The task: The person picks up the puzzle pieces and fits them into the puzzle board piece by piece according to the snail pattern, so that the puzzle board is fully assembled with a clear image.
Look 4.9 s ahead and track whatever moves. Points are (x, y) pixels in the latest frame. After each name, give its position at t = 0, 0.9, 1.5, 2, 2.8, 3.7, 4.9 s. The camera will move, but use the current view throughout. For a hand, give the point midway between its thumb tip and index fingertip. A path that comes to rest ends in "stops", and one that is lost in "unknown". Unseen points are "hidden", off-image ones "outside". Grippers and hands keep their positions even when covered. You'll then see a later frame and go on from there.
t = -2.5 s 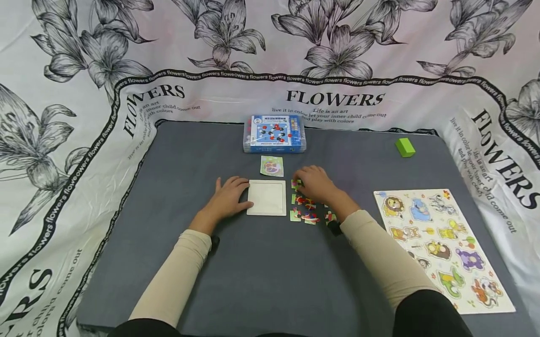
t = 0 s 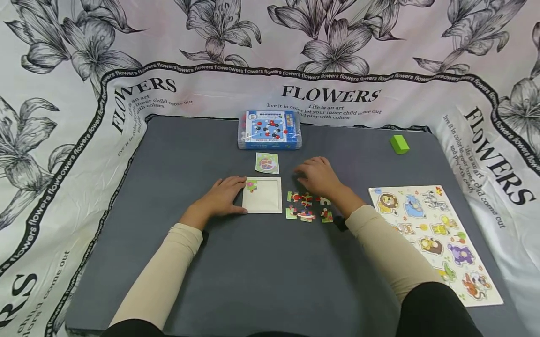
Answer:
green edge puzzle piece: hidden (306, 182) (270, 183) (260, 184) stops
light green corner puzzle piece: (324, 182) (324, 182) (324, 182) (324, 182) (324, 182) (326, 184) (281, 184)
right hand: (300, 177) (309, 183) (273, 183) (264, 186) (288, 184) (328, 183) (284, 183)

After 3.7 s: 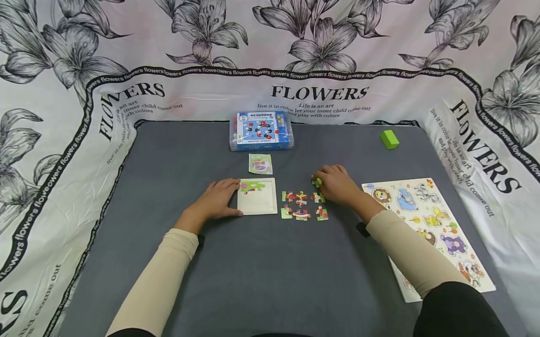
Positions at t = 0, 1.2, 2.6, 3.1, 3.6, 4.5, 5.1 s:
light green corner puzzle piece: (318, 183) (274, 184) (267, 184) stops
right hand: (320, 182) (277, 183) (271, 186) (270, 186) (269, 185) (287, 195) (286, 194)

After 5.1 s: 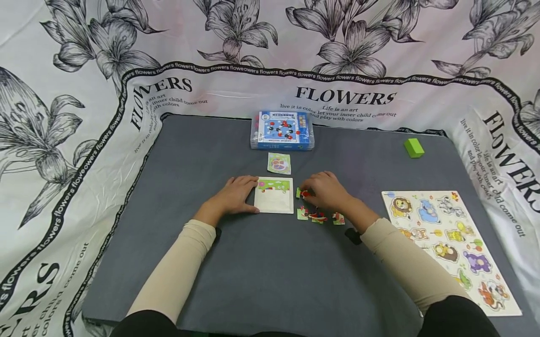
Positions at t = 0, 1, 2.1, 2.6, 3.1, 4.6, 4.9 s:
green and red edge puzzle piece: (302, 193) (264, 195) stops
right hand: (305, 196) (268, 195) (267, 194) (269, 193) (267, 194) (320, 198) (320, 201)

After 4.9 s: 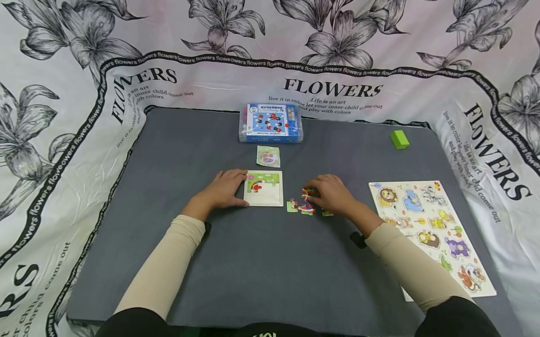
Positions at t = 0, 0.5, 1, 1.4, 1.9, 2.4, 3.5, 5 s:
red patterned center puzzle piece: (307, 194) (303, 193) (274, 191) (265, 188) stops
green and white edge puzzle piece: (325, 193) (325, 193) (325, 193) (325, 193) (325, 193) (325, 193) (325, 194) (276, 188)
right hand: (309, 194) (305, 192) (278, 191) (266, 190) (267, 189) (275, 190) (329, 195) (279, 190)

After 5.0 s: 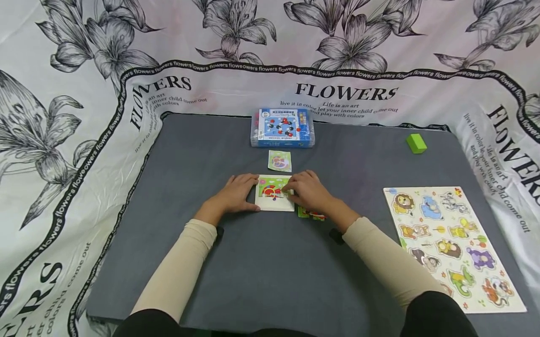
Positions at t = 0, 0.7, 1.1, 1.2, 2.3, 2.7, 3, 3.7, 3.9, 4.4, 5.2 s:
green corner puzzle piece with red tip: (303, 213) (303, 213) (303, 213) (303, 213) (300, 207) (286, 204) (271, 201) (263, 202) stops
right hand: (289, 194) (292, 196) (291, 195) (292, 194) (303, 209) (291, 205) (276, 201) (267, 204) (267, 204) (269, 204) (323, 210)

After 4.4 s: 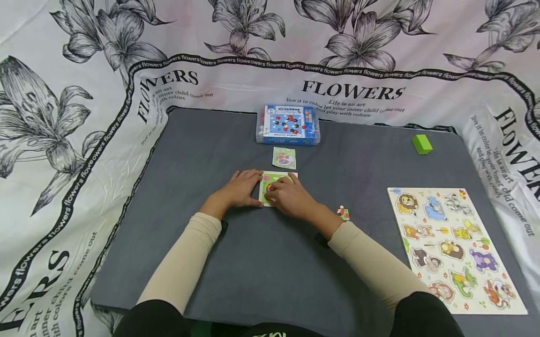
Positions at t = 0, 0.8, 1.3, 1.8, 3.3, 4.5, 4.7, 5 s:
red and pink striped puzzle piece: hidden (321, 212) (320, 211) (313, 207) (279, 197) stops
green corner puzzle piece with red spots: (343, 213) hidden hidden hidden hidden (342, 212) (339, 211) (320, 202)
right hand: (273, 200) (327, 207) (327, 212) (318, 209) (287, 197) (344, 212) (341, 210) (322, 202)

